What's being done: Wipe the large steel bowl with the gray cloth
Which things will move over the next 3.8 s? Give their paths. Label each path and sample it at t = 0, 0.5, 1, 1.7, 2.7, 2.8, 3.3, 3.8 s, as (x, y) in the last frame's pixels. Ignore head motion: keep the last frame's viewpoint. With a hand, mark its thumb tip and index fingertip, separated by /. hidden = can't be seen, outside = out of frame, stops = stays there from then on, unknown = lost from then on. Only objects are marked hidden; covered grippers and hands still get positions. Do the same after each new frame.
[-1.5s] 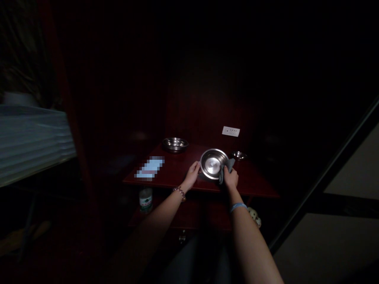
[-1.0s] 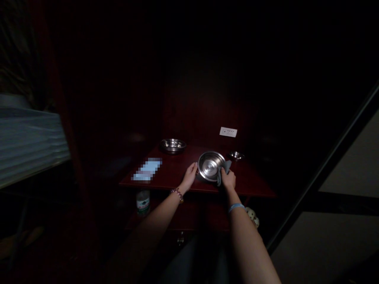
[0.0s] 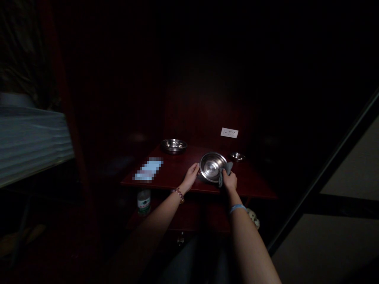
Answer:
gray cloth: (225, 170) (225, 173) (225, 174) (226, 171) (227, 168) (227, 168) (228, 165) (229, 164)

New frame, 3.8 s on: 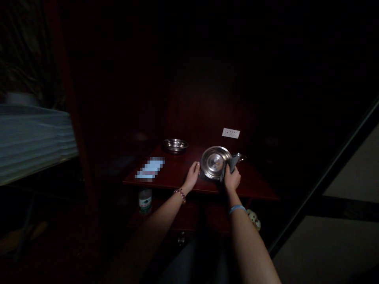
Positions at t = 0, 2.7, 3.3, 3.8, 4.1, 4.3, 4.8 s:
large steel bowl: (216, 163) (208, 169) (203, 163) (205, 163) stops
gray cloth: (230, 164) (221, 169) (213, 172) stops
right hand: (228, 166)/(230, 167) (220, 168)/(222, 170) (212, 170)/(212, 174) stops

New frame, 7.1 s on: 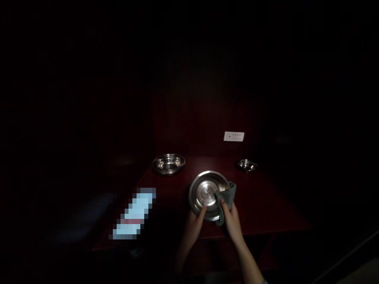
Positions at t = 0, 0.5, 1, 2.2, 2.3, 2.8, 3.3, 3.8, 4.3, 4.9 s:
large steel bowl: (209, 195) (213, 189) (210, 186) (212, 187) (212, 188) (210, 187) stops

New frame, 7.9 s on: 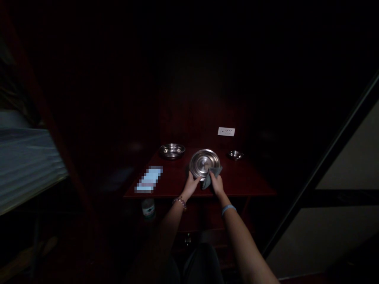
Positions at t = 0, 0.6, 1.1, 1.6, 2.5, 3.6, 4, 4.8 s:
left hand: (202, 176)/(195, 167) (201, 176)/(197, 168) (199, 173)/(199, 171) (191, 168)/(198, 170) (193, 169)/(198, 172) (191, 168)/(197, 170) (193, 169)/(196, 171) (194, 169)/(196, 171)

